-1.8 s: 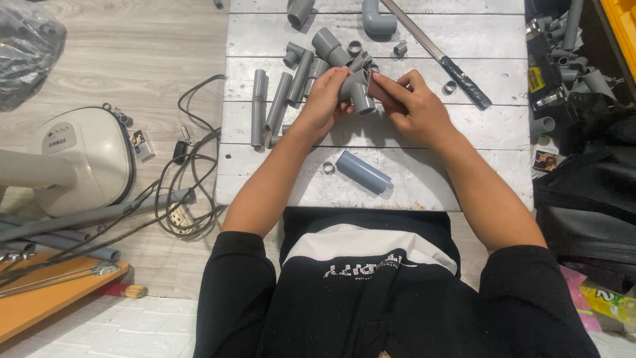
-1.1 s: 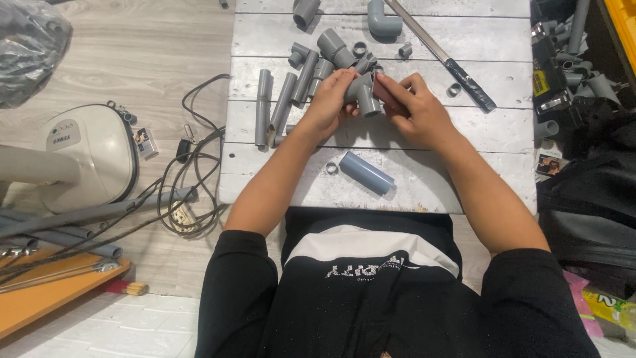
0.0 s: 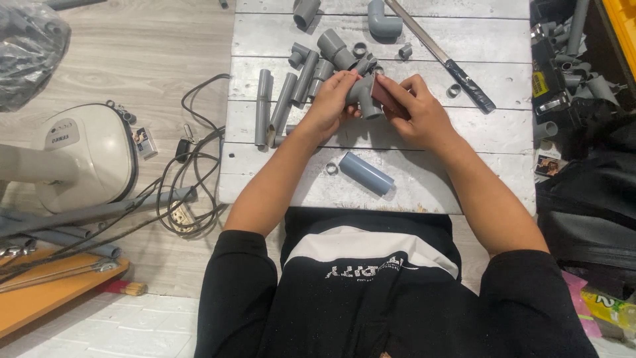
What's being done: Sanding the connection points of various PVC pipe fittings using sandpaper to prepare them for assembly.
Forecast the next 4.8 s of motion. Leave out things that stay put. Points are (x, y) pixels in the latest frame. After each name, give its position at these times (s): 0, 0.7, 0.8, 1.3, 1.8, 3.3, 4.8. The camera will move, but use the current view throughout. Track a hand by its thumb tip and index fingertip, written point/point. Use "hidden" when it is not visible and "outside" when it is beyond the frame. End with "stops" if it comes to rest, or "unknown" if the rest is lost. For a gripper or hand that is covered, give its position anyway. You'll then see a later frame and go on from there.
gray PVC elbow fitting with a hole: (363, 93) (362, 95) (363, 95) (376, 91) (376, 92) (366, 79) (379, 96)
folded reddish-brown sandpaper: (387, 97) (386, 99) (385, 99) (395, 95) (398, 95) (394, 98) (407, 86)
left hand: (354, 71)/(363, 82) (354, 72)/(364, 83) (354, 71)/(365, 83) (376, 93)/(376, 79) (374, 89)/(374, 80) (362, 79)/(362, 64) (382, 115)/(370, 96)
right hand: (384, 110)/(378, 75) (384, 113)/(377, 78) (385, 114)/(377, 79) (398, 114)/(387, 69) (397, 113)/(391, 65) (386, 116)/(388, 69) (397, 100)/(411, 57)

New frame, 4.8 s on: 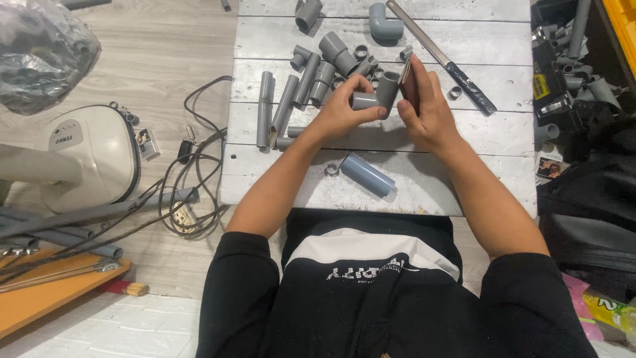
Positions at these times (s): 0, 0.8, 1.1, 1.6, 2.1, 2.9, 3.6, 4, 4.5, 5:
gray PVC elbow fitting with a hole: (381, 95) (368, 85) (368, 83) (367, 83) (370, 83) (375, 92) (377, 91) (377, 93) (373, 90) (313, 55)
folded reddish-brown sandpaper: (408, 86) (403, 96) (403, 96) (401, 97) (403, 99) (406, 95) (406, 97) (405, 100) (405, 98) (433, 44)
left hand: (383, 115)/(371, 96) (375, 98)/(373, 73) (374, 98)/(374, 85) (375, 91)/(371, 90) (377, 90)/(373, 92) (378, 106)/(382, 88) (378, 94)/(379, 101) (379, 95)/(378, 101) (375, 94)/(374, 100) (326, 65)/(315, 60)
right hand: (398, 100)/(412, 57) (389, 107)/(396, 67) (392, 108)/(395, 66) (387, 110)/(394, 65) (387, 110)/(396, 65) (400, 108)/(400, 64) (396, 113)/(399, 63) (389, 117)/(398, 66) (390, 110)/(399, 64) (414, 56)/(432, 5)

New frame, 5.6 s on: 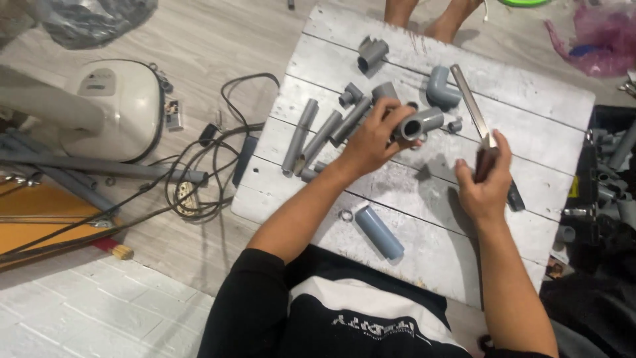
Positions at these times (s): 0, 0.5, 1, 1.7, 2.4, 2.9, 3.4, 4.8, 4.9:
gray PVC elbow fitting with a hole: (416, 124) (431, 131) (440, 142) (444, 156) (443, 161) (454, 152) (455, 161) (439, 159) (439, 160)
folded reddish-brown sandpaper: (485, 161) (473, 149) (467, 159) (471, 173) (465, 175) (463, 177) (470, 176) (466, 160) (465, 160)
left hand: (419, 144)/(415, 114) (425, 141)/(427, 128) (433, 155)/(430, 134) (439, 167)/(435, 146) (443, 173)/(438, 145) (453, 167)/(446, 135) (447, 175)/(456, 143) (440, 175)/(443, 145) (441, 175)/(444, 146)
right hand: (461, 162)/(494, 130) (470, 165)/(480, 122) (455, 168)/(475, 132) (452, 174)/(471, 147) (468, 176)/(463, 135) (500, 162)/(469, 131) (514, 151)/(456, 130) (452, 172)/(469, 130) (450, 173)/(466, 130)

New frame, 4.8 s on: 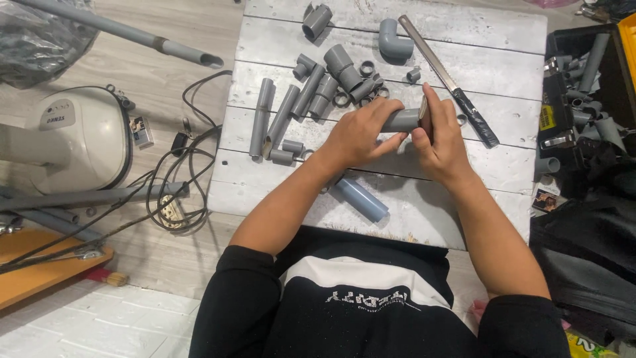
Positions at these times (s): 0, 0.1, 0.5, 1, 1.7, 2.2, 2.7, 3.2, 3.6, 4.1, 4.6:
right hand: (414, 132)/(424, 86) (412, 133)/(422, 86) (411, 131)/(418, 89) (411, 129)/(416, 89) (410, 130)/(414, 90) (409, 130)/(412, 92) (408, 132)/(411, 93) (407, 133)/(410, 95) (407, 132)/(409, 94) (414, 134)/(422, 89) (414, 129)/(415, 94)

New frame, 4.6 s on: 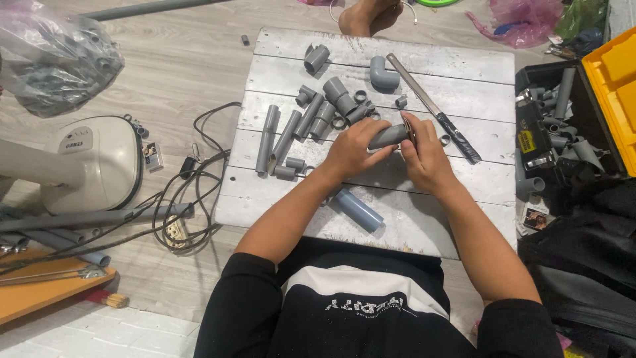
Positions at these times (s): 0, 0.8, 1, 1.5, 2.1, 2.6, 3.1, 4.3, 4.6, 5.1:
gray PVC elbow fitting with a hole: (388, 136) (388, 131) (386, 127) (386, 125) (387, 129) (386, 129) (388, 133) (380, 117) stops
left hand: (392, 148)/(389, 124) (395, 143)/(389, 117) (393, 138)/(386, 114) (394, 137)/(387, 114) (395, 142)/(389, 118) (396, 141)/(389, 118) (397, 144)/(391, 120) (369, 108)/(372, 98) (373, 112)/(380, 105) (370, 111)/(377, 103)
right hand: (403, 143)/(403, 113) (409, 139)/(414, 117) (407, 140)/(411, 118) (407, 138)/(410, 116) (408, 141)/(410, 118) (408, 141)/(409, 117) (408, 139)/(407, 116) (394, 147)/(412, 115) (387, 145)/(410, 112) (391, 142)/(410, 111)

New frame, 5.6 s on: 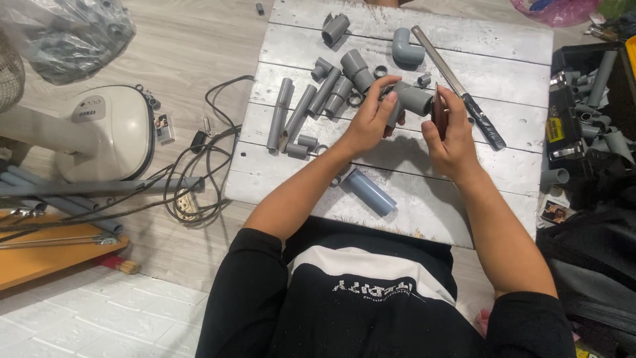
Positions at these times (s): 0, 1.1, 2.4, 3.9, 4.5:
left hand: (388, 94)/(400, 79) (396, 100)/(401, 77) stops

